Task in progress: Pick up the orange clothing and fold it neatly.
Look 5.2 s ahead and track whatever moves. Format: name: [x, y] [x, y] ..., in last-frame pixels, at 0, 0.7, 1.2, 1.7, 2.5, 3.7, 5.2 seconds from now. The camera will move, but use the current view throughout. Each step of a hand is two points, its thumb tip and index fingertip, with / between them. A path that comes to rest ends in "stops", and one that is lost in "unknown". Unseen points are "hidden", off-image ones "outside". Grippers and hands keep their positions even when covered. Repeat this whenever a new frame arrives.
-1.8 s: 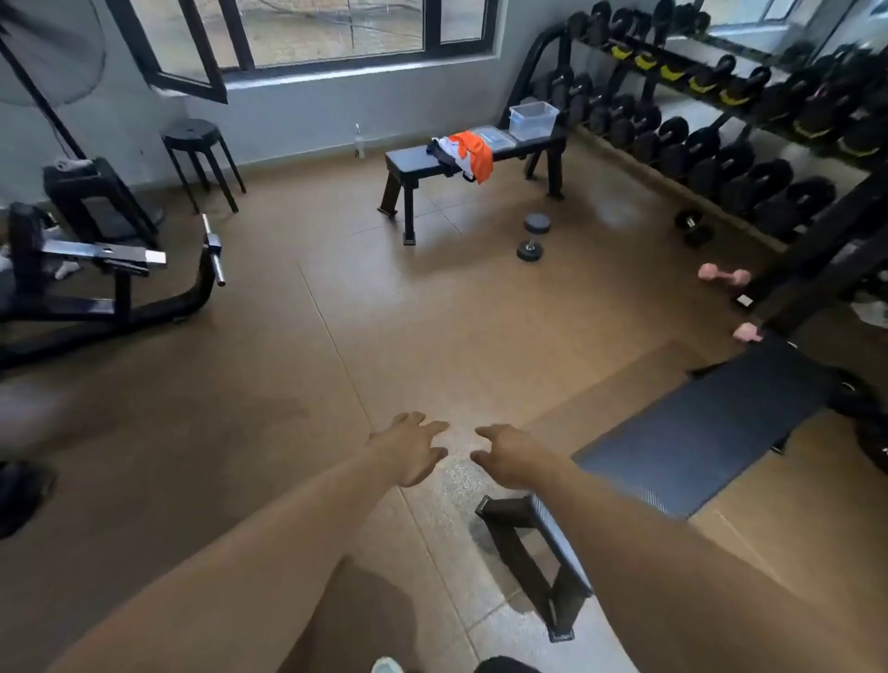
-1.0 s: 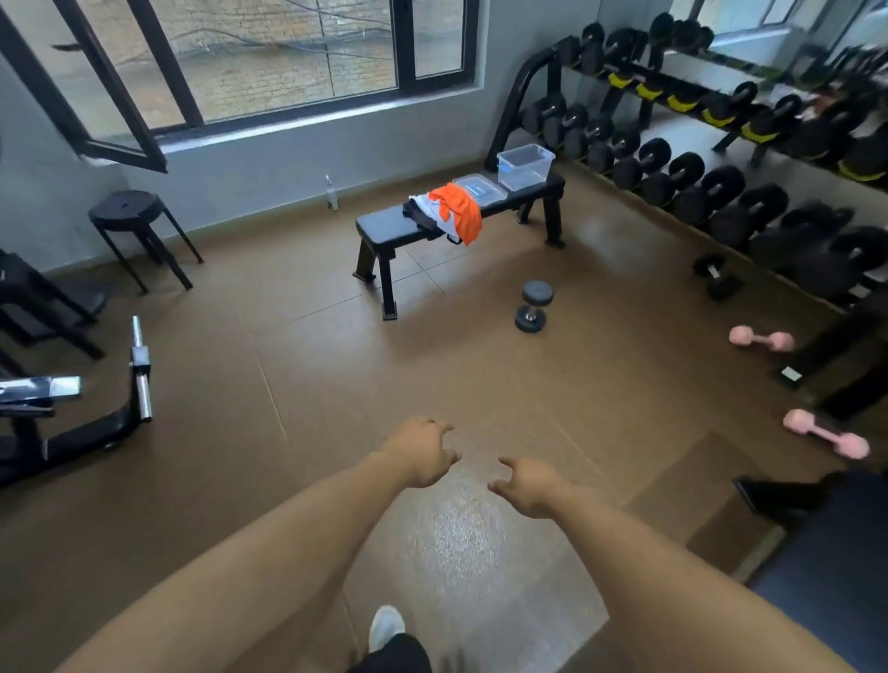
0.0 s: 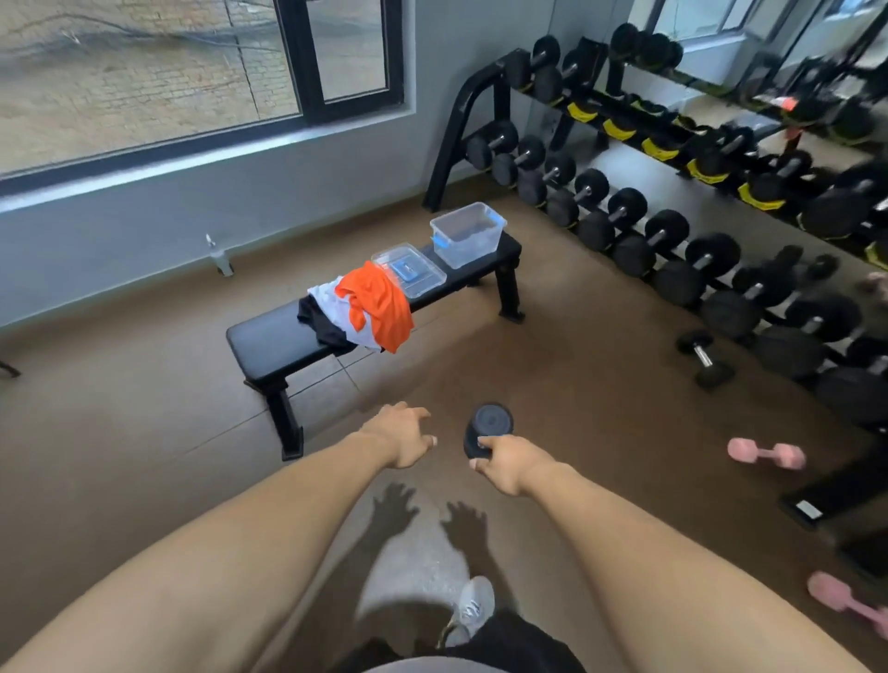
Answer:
clear plastic lid with blue handle: [408, 271] [408, 271] [408, 271] [408, 271] [424, 261] stops
left hand: [435, 437]/[425, 411] [433, 282]/[429, 284] [412, 245]/[400, 246] [394, 280]/[380, 272] [388, 290]/[375, 284] [350, 283]/[343, 285] [349, 273]/[351, 269]
right hand: [472, 456]/[482, 435] [460, 270]/[462, 271] [431, 240]/[426, 240] [404, 267]/[394, 268] [402, 280]/[389, 272] [373, 286]/[364, 278] [390, 272]/[389, 267]

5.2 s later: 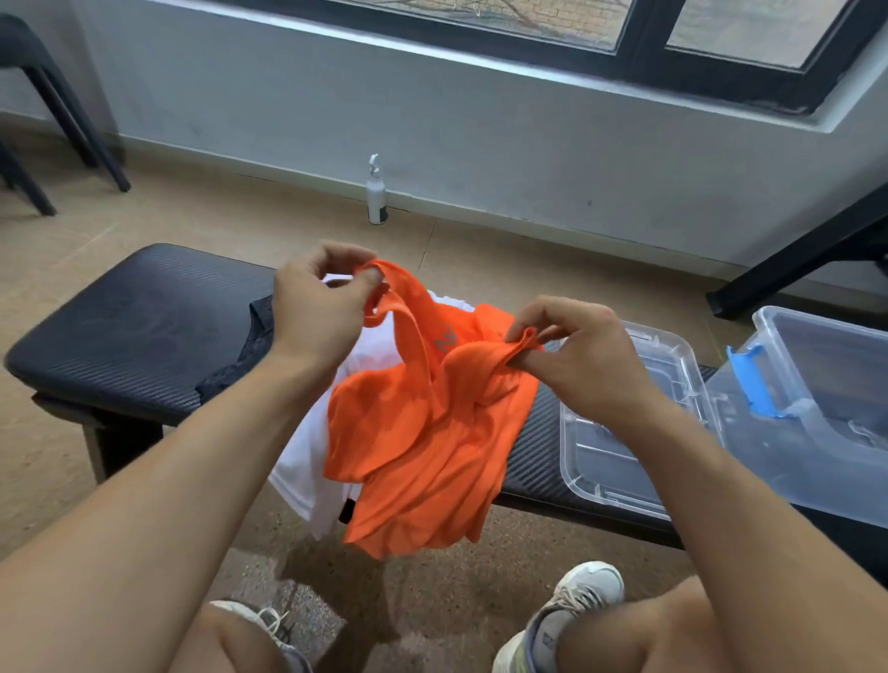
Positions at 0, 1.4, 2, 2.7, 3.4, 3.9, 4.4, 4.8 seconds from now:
orange shirt: [427, 416] [420, 424] [421, 428] [433, 434] [438, 440] [418, 411] [400, 446] [429, 414]
left hand: [374, 276]/[377, 264] [347, 293]/[349, 300] [439, 292]/[415, 294] [437, 314]/[454, 289] [450, 330]/[471, 336] [371, 243]/[378, 269] [294, 239]/[306, 265] [283, 225]/[297, 264]
right hand: [500, 359]/[507, 342] [479, 411]/[454, 410] [478, 348]/[469, 343] [461, 359]/[478, 339] [458, 345]/[480, 334] [448, 400]/[514, 373] [463, 497]/[499, 453] [629, 366]/[639, 371]

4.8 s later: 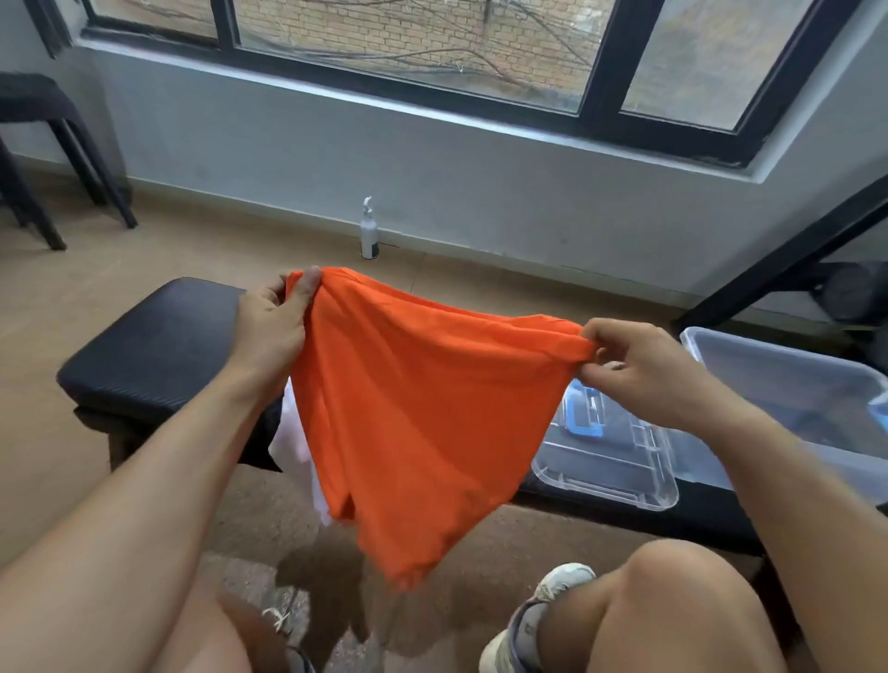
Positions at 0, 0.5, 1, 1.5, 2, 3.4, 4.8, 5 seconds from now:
orange shirt: [423, 409] [403, 420] [388, 447] [415, 419] [463, 169] [417, 383] [450, 280] [455, 250]
left hand: [314, 266]/[323, 294] [265, 215]/[270, 239] [253, 262]/[264, 269] [316, 273]/[309, 270] outside [409, 363]/[403, 345] [376, 253]/[382, 235] [400, 114]/[393, 99]
right hand: [573, 369]/[579, 371] [567, 314]/[573, 328] [594, 334]/[594, 315] [609, 283]/[591, 281] outside [434, 388]/[434, 369] [495, 243]/[520, 228] [547, 130]/[584, 119]

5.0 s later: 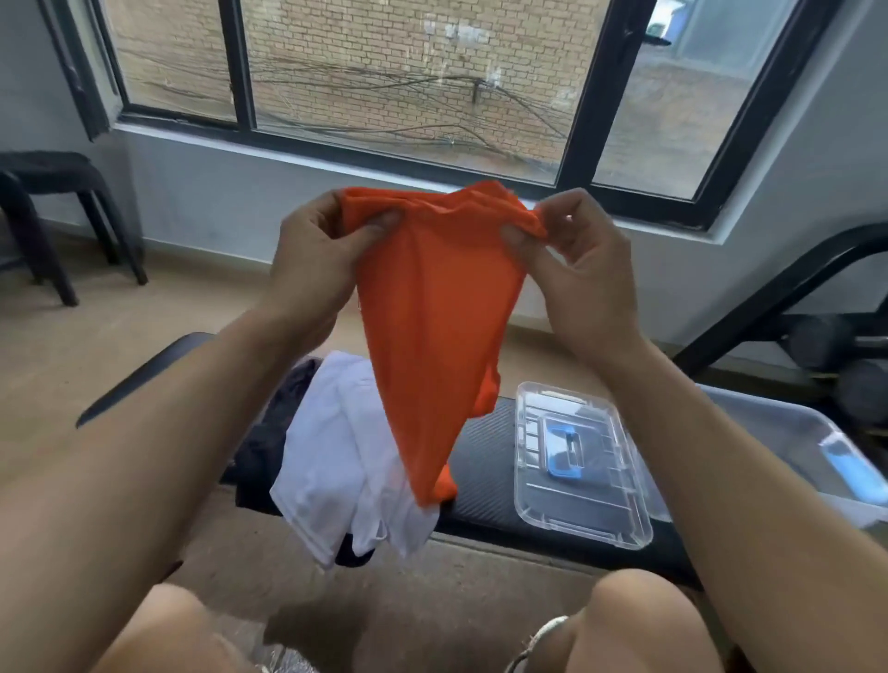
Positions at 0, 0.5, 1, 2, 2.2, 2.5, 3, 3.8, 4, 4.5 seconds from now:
orange shirt: [437, 316] [421, 446] [424, 429] [433, 426] [400, 442] [402, 441] [400, 438] [399, 432] [398, 430] [422, 408]
left hand: [395, 217]/[389, 205] [426, 255]/[415, 250] [455, 340]/[444, 305] [294, 358]/[283, 353] [291, 405]/[284, 398] [284, 394]/[285, 385] [281, 379]/[275, 383] [295, 425]/[258, 441] [287, 425]/[265, 428] [372, 422]/[365, 391]
right hand: [503, 232]/[527, 226] [499, 282]/[495, 285] [438, 314]/[459, 300] [519, 403]/[515, 390] [502, 418]/[500, 394] [506, 437]/[512, 424] [516, 402]/[526, 408] [508, 447]/[539, 446] [507, 449]/[534, 445] [549, 383]/[549, 371]

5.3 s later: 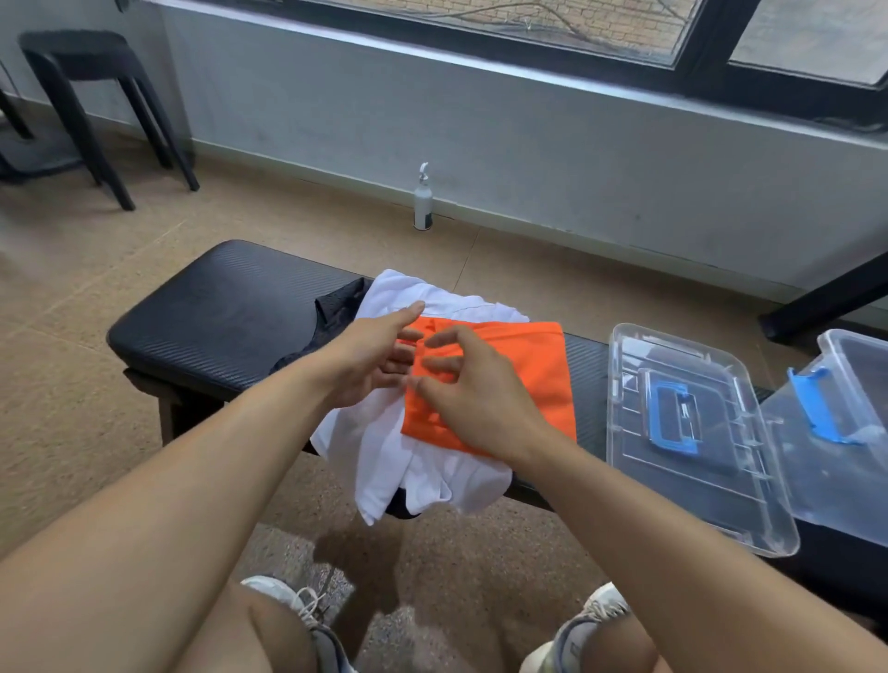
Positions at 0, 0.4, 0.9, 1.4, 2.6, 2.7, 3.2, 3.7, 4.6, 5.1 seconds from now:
orange shirt: [506, 377] [484, 383] [473, 378] [473, 382] [542, 406] [532, 404] [499, 404] stops
left hand: [426, 307]/[431, 345] [446, 332]/[436, 312] [421, 386]/[399, 366] [428, 402]/[416, 356] [486, 402]/[495, 365] [488, 396]/[492, 359] [477, 342]/[453, 314] [484, 332]/[482, 301] [481, 346]/[494, 282] [490, 378]/[466, 361]
right hand: [418, 381]/[422, 352] [525, 375]/[527, 353] [473, 448]/[483, 401] [518, 433]/[492, 429] [584, 372]/[573, 340] [564, 373]/[551, 338] [499, 403]/[494, 381] [502, 432]/[510, 393] [508, 405]/[521, 387] [548, 414]/[545, 376]

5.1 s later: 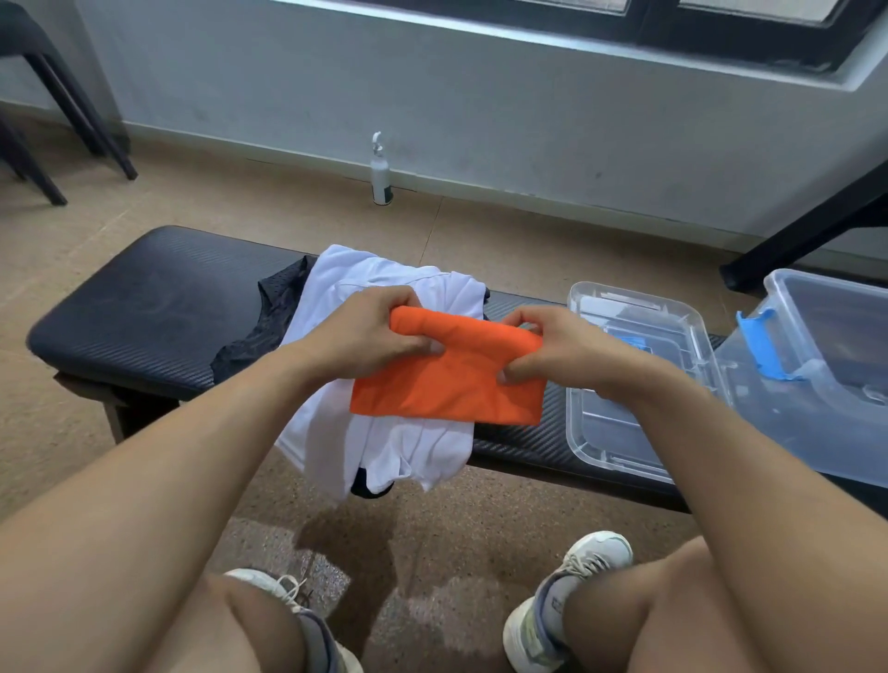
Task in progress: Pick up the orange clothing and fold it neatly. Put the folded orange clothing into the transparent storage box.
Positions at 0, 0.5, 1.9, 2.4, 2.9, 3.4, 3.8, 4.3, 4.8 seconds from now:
orange shirt: [451, 369] [486, 359] [472, 374] [506, 324] [573, 349] [733, 338] outside [855, 382] [851, 404]
left hand: [441, 348]/[415, 333] [456, 327]/[443, 313] [461, 373]/[434, 354] [523, 342]/[476, 313] [557, 314]/[560, 304] [708, 287]/[700, 259] [862, 356]/[839, 255] [877, 399]/[817, 306] [861, 403]/[814, 308]
right hand: [502, 379]/[498, 342] [510, 313]/[501, 272] [484, 364]/[508, 328] [497, 310]/[501, 303] [552, 344]/[570, 277] [709, 325]/[719, 291] outside [813, 351]/[823, 354] [830, 372]/[846, 338]

